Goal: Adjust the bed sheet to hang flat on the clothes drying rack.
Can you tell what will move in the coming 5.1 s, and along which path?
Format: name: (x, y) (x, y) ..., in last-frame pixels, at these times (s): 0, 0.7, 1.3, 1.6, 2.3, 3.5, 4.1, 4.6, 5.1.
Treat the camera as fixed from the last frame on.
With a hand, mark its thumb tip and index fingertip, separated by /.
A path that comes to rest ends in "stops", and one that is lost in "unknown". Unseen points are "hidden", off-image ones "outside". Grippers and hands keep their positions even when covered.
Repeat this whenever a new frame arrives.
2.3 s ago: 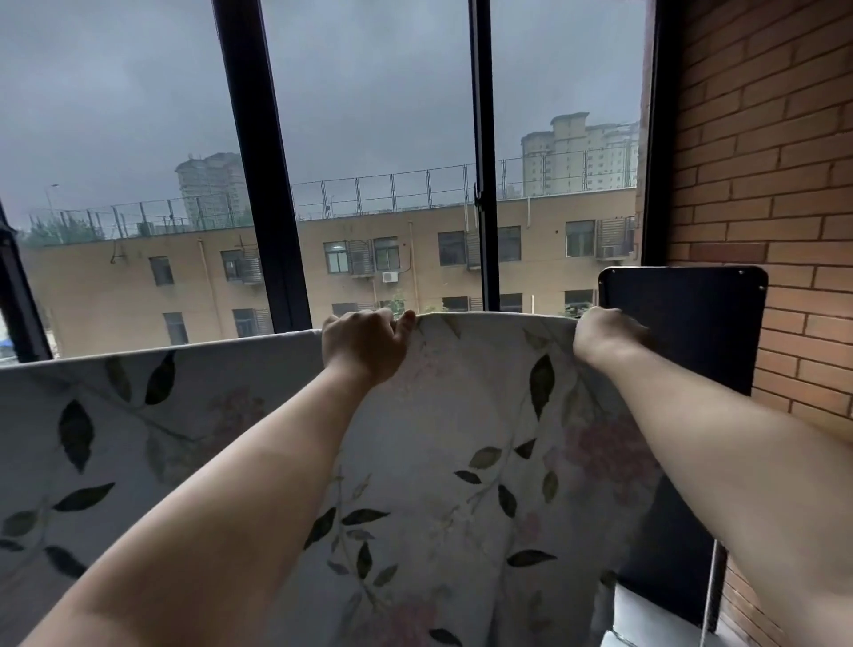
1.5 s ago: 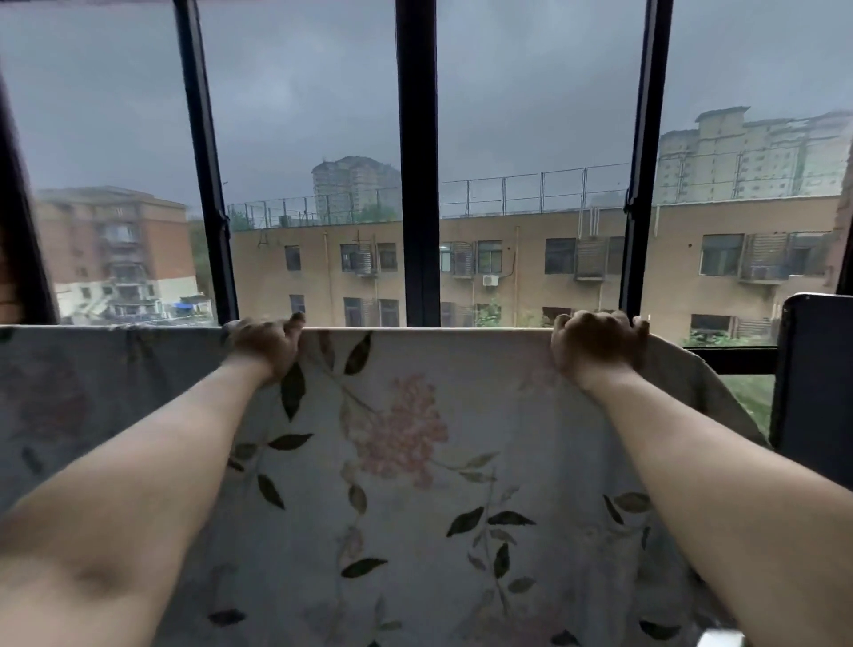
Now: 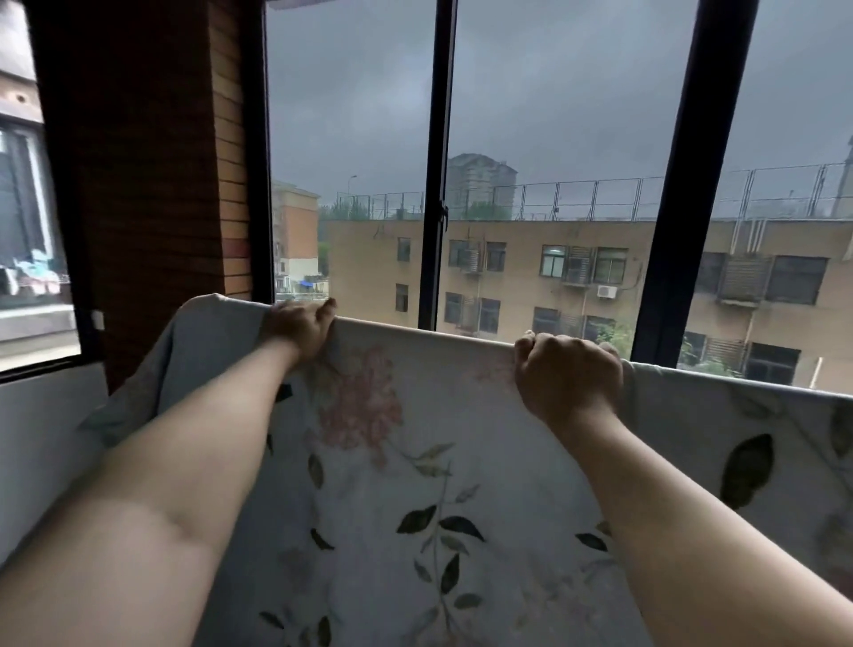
floral bed sheet: (446, 500) (316, 469) (292, 451) (235, 445) (208, 446) (811, 617) stops
left hand: (329, 301)/(321, 316) (308, 295)/(300, 322) (191, 280)/(191, 315) (175, 302)/(186, 313) (132, 293)/(137, 298) (276, 641)/(298, 639) outside outside outside
right hand: (532, 333)/(542, 361) (320, 296)/(328, 307) (335, 296)/(361, 326) (276, 281)/(298, 299) (232, 293)/(240, 309) outside outside unknown

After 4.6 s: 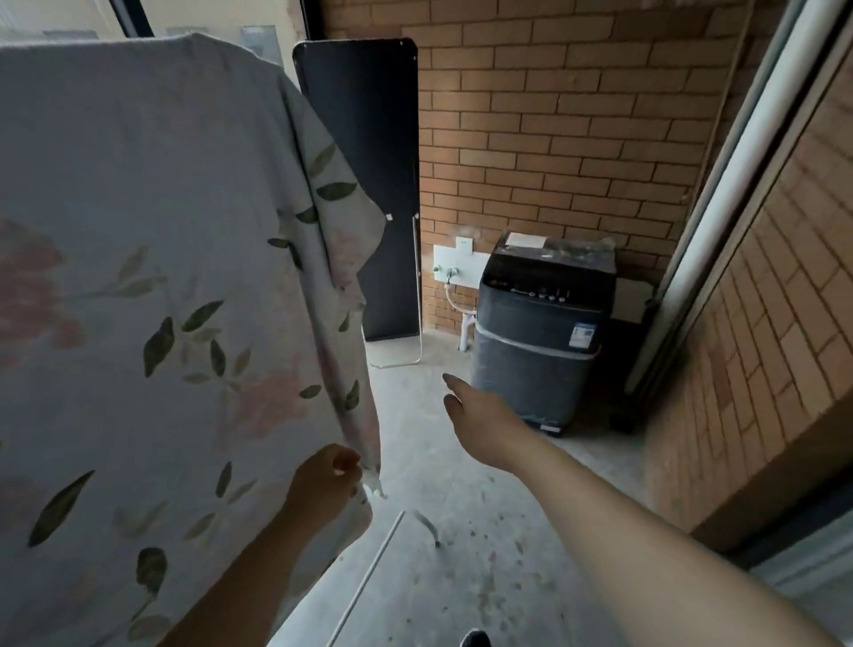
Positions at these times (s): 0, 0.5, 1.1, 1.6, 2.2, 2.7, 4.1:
floral bed sheet: (167, 334) (167, 334) (284, 312) (229, 342) (259, 335) (291, 294) (364, 335)
left hand: (359, 467)/(359, 468) (414, 350)/(409, 346) (392, 332)/(395, 342) (354, 317)/(342, 354) (350, 339)/(347, 355) (395, 311)/(397, 312) (402, 287)/(401, 298)
right hand: (452, 393)/(444, 369) (491, 273)/(482, 274) (434, 259)/(420, 264) (359, 291)/(342, 296) (340, 305)/(342, 315) (367, 288)/(367, 296) (379, 319)/(381, 321)

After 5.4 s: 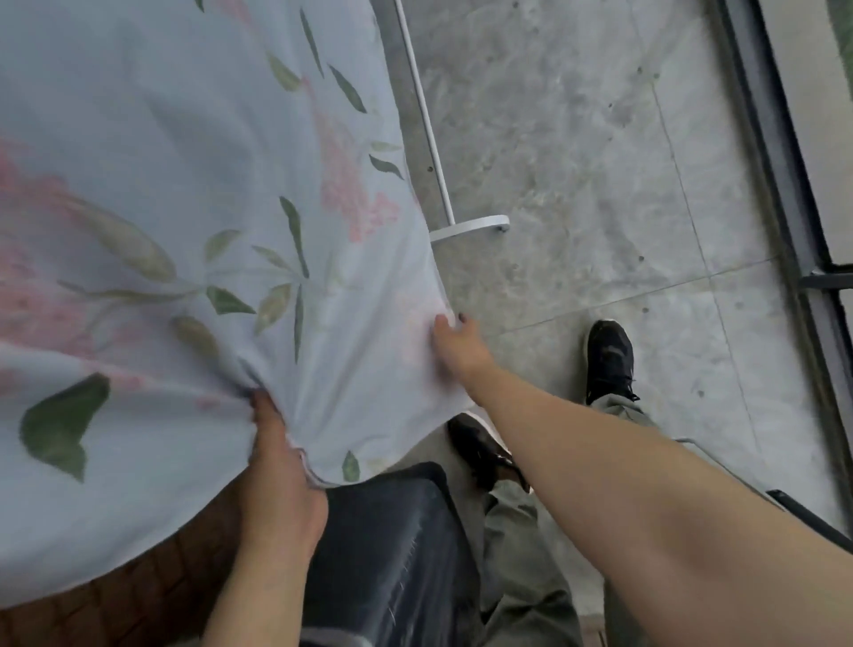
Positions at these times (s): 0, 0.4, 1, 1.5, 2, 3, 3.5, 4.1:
floral bed sheet: (200, 253) (228, 284) (258, 275) (281, 283) (307, 287) (258, 241) outside (226, 14)
left hand: (269, 375)/(284, 357) (344, 407)/(324, 382) (386, 393)/(380, 404) (379, 375)/(389, 382) (428, 371)/(430, 370) (397, 363)/(405, 372) (442, 158)/(453, 170) (371, 98)/(376, 104)
right hand: (439, 314)/(457, 315) (393, 359)/(388, 371) (435, 367)/(418, 359) (433, 356)/(435, 370) (450, 366)/(440, 363) (477, 308)/(466, 308) (499, 26)/(489, 58) outside

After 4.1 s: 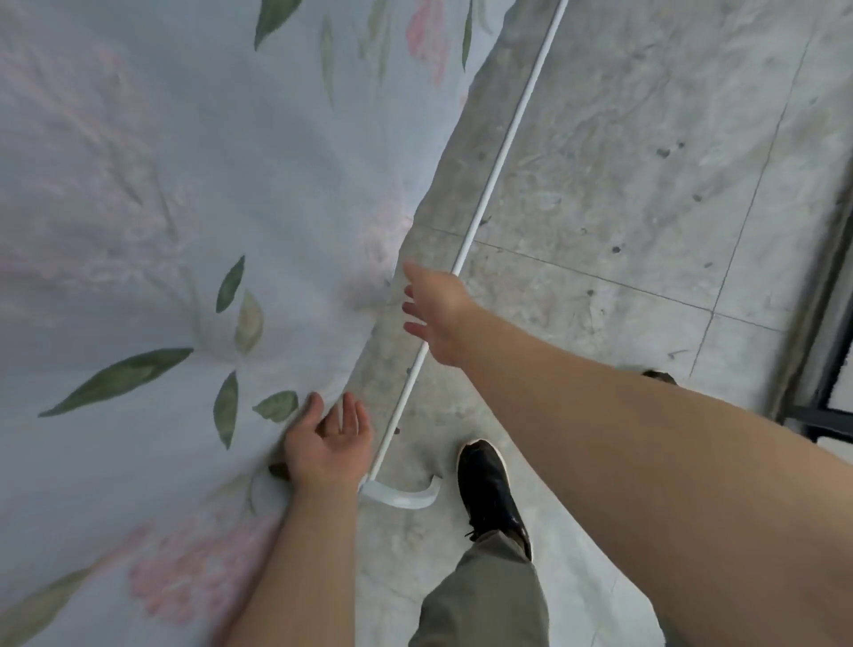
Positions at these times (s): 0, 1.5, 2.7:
floral bed sheet: (180, 253) (271, 115) (276, 116)
left hand: (326, 392)/(332, 389) (315, 311)/(289, 334) (331, 291)/(304, 301)
right hand: (399, 261)/(398, 275) (436, 109)/(389, 108) (441, 127)/(398, 119)

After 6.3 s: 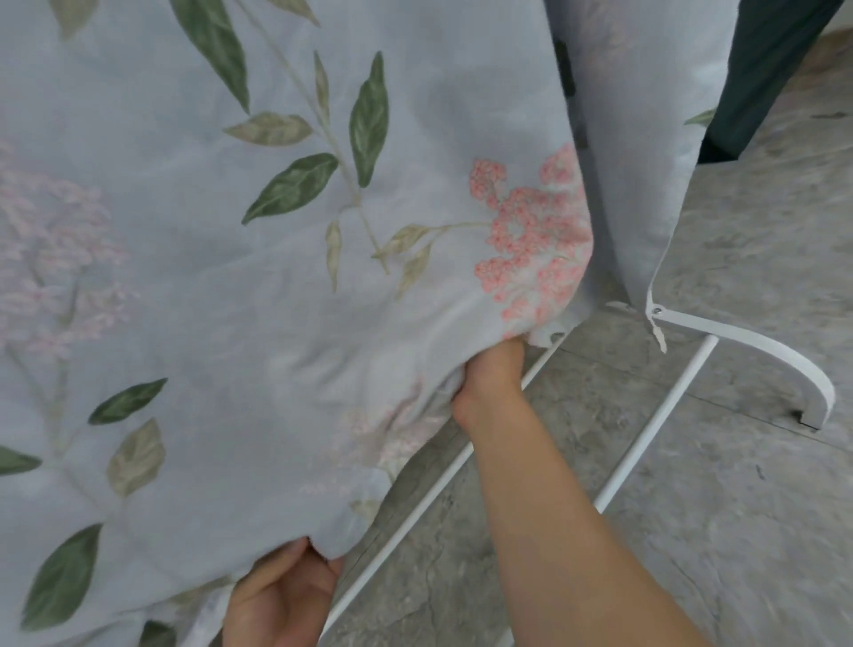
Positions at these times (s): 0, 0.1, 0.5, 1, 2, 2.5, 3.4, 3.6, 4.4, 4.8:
floral bed sheet: hidden (289, 269) (296, 261) (289, 255) (292, 256) (287, 242) (248, 176) (260, 158) (305, 79) (330, 65)

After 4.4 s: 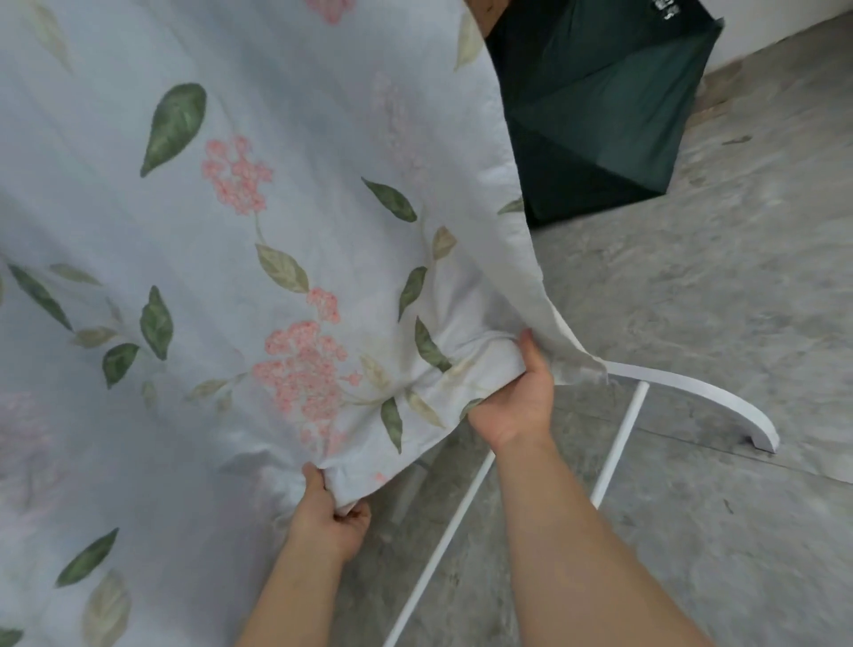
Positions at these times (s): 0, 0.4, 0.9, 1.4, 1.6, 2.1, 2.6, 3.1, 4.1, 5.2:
floral bed sheet: (227, 280) (241, 268) (253, 258) (246, 274) (231, 270) (201, 265) (218, 247) (263, 277) (279, 283) (217, 198)
left hand: (318, 453)/(338, 467) (427, 469)/(429, 459) (347, 470)/(347, 460) (346, 462)/(360, 463) (353, 465)/(379, 466) (484, 427)/(470, 401) (397, 414)/(414, 403) (457, 391)/(463, 386) (367, 443)/(378, 413) (405, 347)/(425, 351)
right hand: (510, 325)/(476, 325) (493, 350)/(468, 358) (555, 379)/(519, 372) (500, 373)/(488, 378) (500, 372)/(486, 376) (495, 402)/(491, 388) (510, 373)/(512, 363) (496, 388)/(498, 375) (580, 341)/(540, 326) (518, 195)/(575, 190)

